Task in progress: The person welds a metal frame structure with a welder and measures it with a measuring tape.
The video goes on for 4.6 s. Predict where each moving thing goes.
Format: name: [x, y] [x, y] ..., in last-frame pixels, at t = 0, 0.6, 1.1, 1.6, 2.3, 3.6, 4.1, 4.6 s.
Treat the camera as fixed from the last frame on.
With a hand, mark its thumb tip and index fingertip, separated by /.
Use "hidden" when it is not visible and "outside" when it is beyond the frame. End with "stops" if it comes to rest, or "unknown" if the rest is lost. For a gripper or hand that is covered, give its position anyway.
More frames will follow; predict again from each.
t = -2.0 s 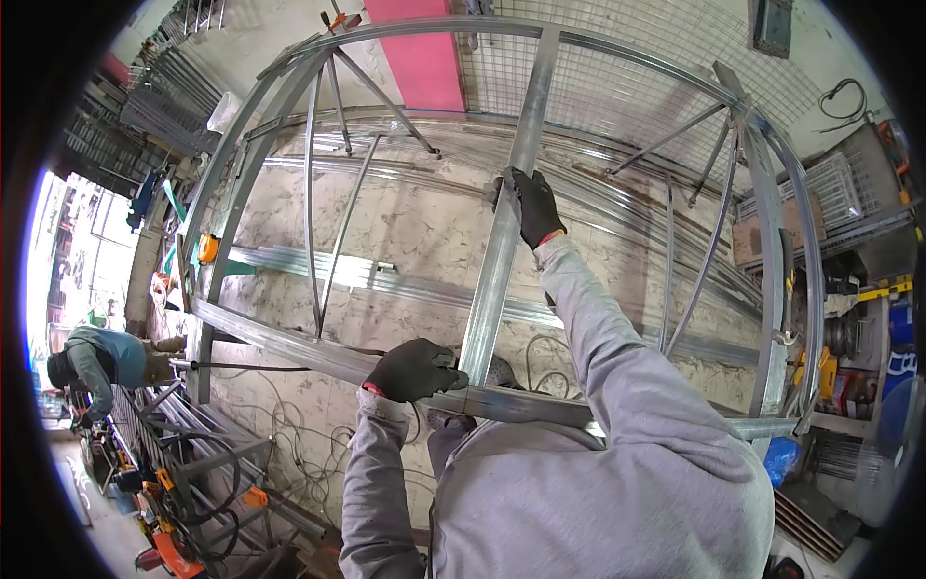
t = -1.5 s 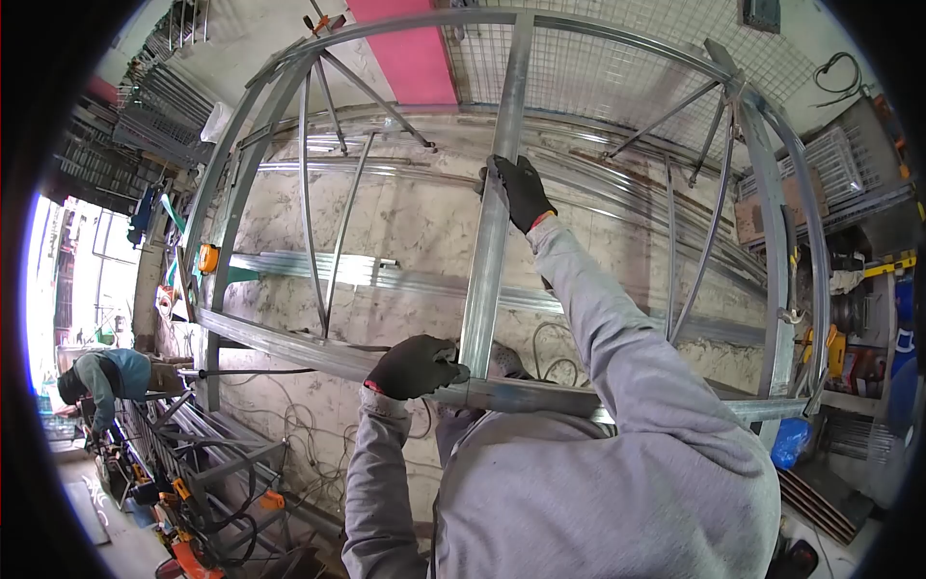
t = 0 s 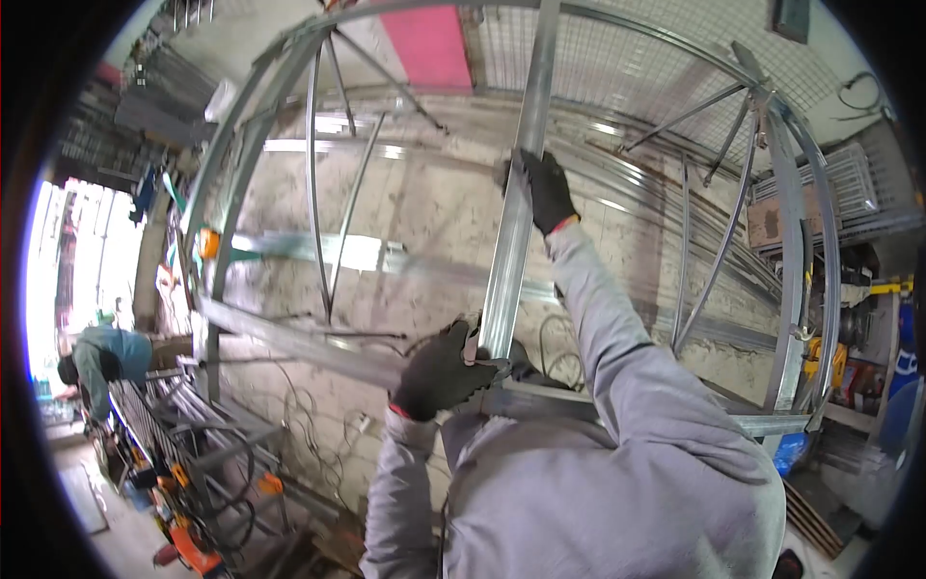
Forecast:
short galvanized steel crossbar tube: [519, 177] [525, 162] [528, 152] [517, 208] [509, 258] [511, 250] [513, 238] [512, 248]
left hand: [495, 363]/[480, 328] [484, 73]/[464, 86] [530, 91]/[522, 99] [463, 271]/[467, 250] [482, 380]/[472, 336] [481, 374]/[474, 344] [477, 372]/[474, 342] [477, 382]/[470, 349]
right hand: [524, 151]/[518, 154] [520, 154]/[523, 155] [521, 155]/[521, 155] [516, 168]/[515, 164] [519, 145]/[510, 161] stops

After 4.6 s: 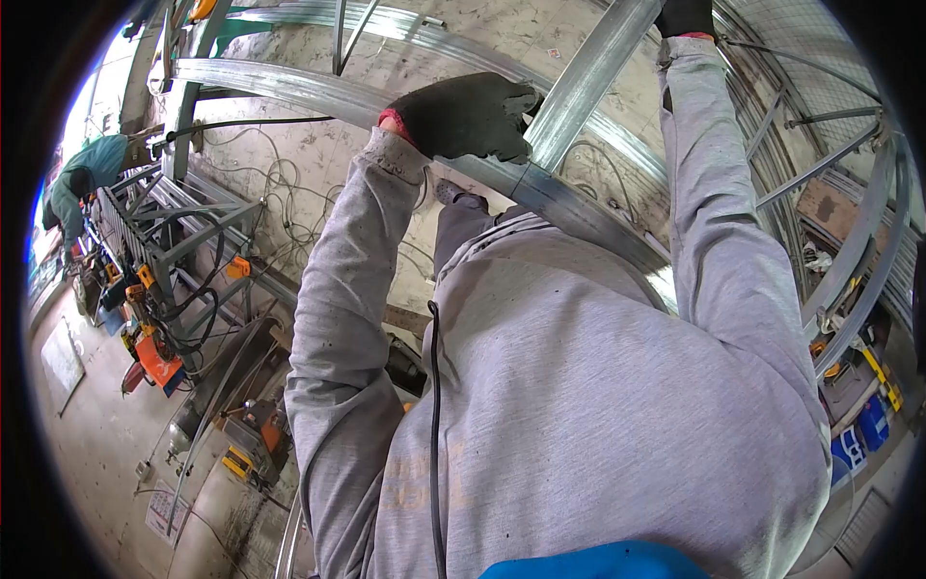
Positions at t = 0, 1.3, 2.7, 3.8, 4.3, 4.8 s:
short galvanized steel crossbar tube: [622, 29] [633, 21] [656, 6] hidden [603, 56] [591, 70]
left hand: [522, 158]/[521, 118] [362, 100]/[352, 63] [332, 191]/[320, 170] unknown

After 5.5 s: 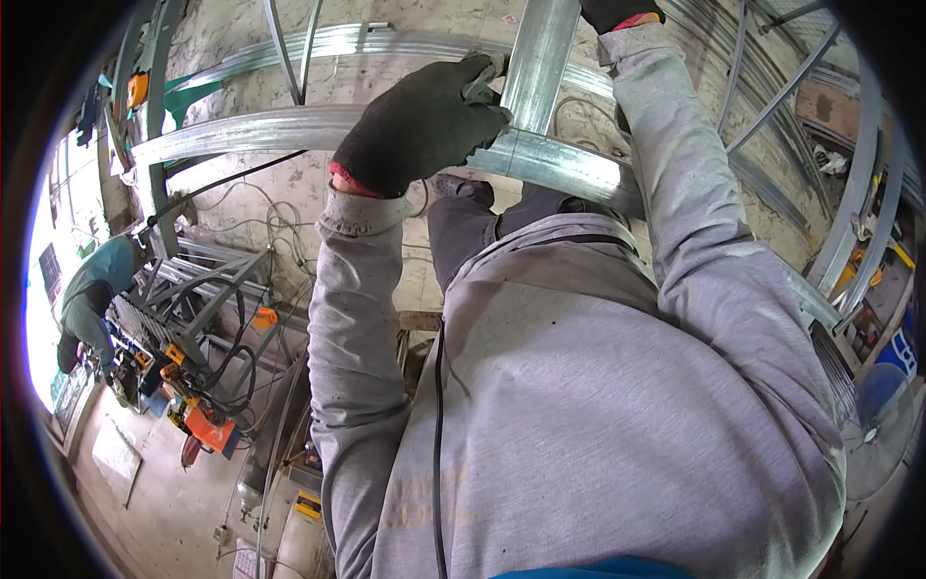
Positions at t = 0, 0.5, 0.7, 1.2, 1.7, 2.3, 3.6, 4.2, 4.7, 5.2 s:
left hand: [505, 124]/[494, 97] [519, 124]/[499, 83] [521, 121]/[500, 90] [516, 119]/[498, 91] [465, 118]/[480, 104] [471, 127]/[485, 117] [469, 116]/[478, 106] [491, 125]/[503, 104] [494, 131]/[502, 115] [481, 127]/[494, 121]

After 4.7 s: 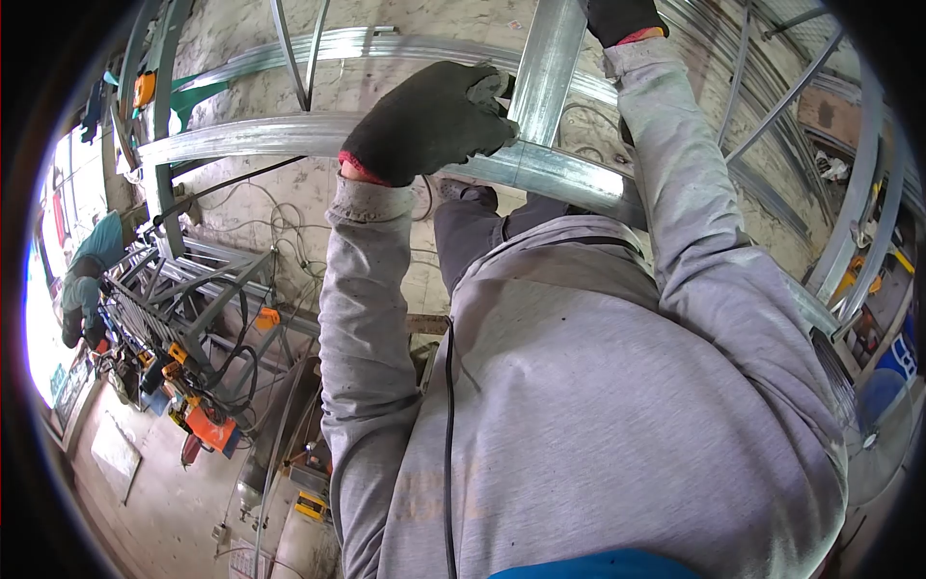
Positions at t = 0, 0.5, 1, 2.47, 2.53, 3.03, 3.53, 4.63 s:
short galvanized steel crossbar tube: [558, 22] [558, 21] [564, 6] outside [574, 1] [573, 10] outside outside
black welding electrode holder with rod: [148, 226] [148, 226] [148, 226] [160, 220] [159, 223] [153, 236] hidden [404, 397]
left hand: [500, 143]/[508, 127] [488, 139]/[500, 133] [318, 104]/[337, 71] [159, 165]/[162, 178] [158, 165]/[161, 177] [144, 176]/[149, 185] [259, 325]/[272, 309] [407, 418]/[405, 395]

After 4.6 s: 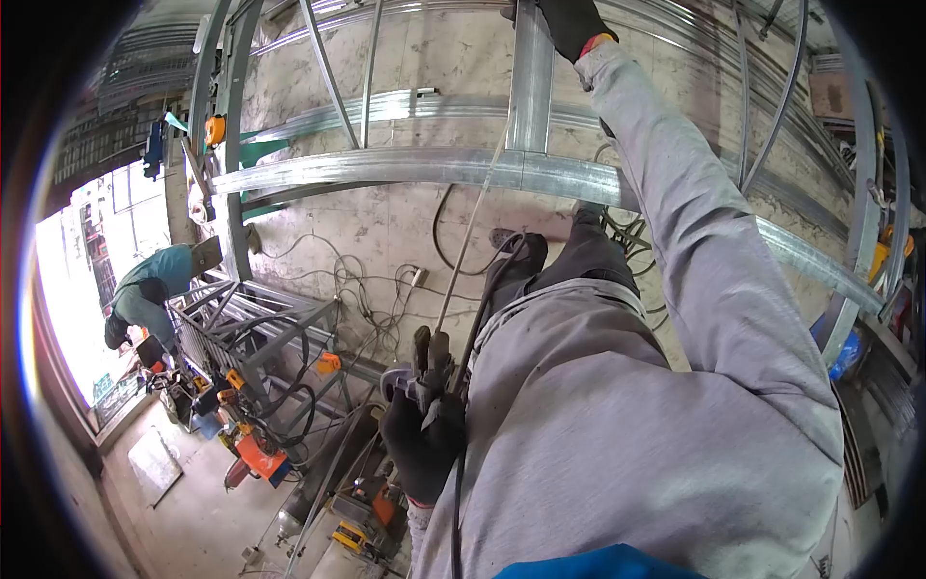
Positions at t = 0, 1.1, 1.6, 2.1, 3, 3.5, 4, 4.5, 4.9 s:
black welding electrode holder with rod: [430, 369] [442, 406] [442, 411] [359, 413] [360, 366] [350, 358] [346, 361] [355, 353] [349, 369]
left hand: [432, 391]/[435, 377] [442, 441]/[439, 423] [446, 444]/[444, 428] [352, 457]/[364, 414] [341, 429]/[320, 389] [330, 418]/[328, 385] [336, 423]/[316, 380] [314, 402]/[339, 393] [351, 410]/[345, 397]

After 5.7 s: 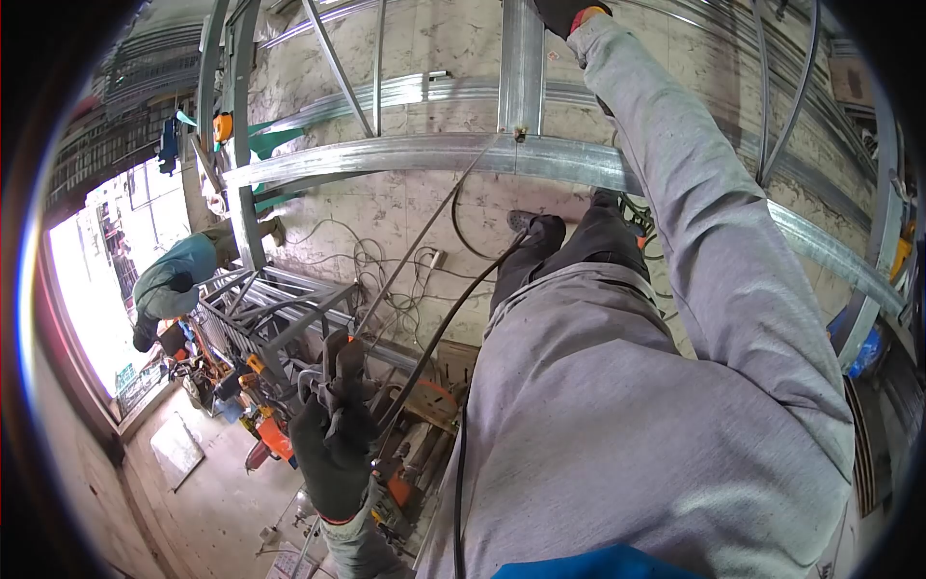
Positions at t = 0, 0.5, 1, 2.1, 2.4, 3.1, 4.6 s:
short galvanized steel crossbar tube: [522, 22] [521, 20] [491, 13] outside stops
black welding electrode holder with rod: [342, 376] [267, 369] [343, 112] [346, 109] [358, 101] [381, 84] [382, 85]
left hand: [337, 423]/[320, 389] [302, 362]/[309, 340] [377, 123]/[376, 118] [381, 118]/[383, 115] [390, 115]/[387, 110] [403, 106]/[393, 109] [404, 112]/[392, 112]
right hand: outside outside outside [532, 30]/[526, 48] [762, 148]/[773, 128] [773, 194]/[772, 198] [771, 184]/[771, 179]

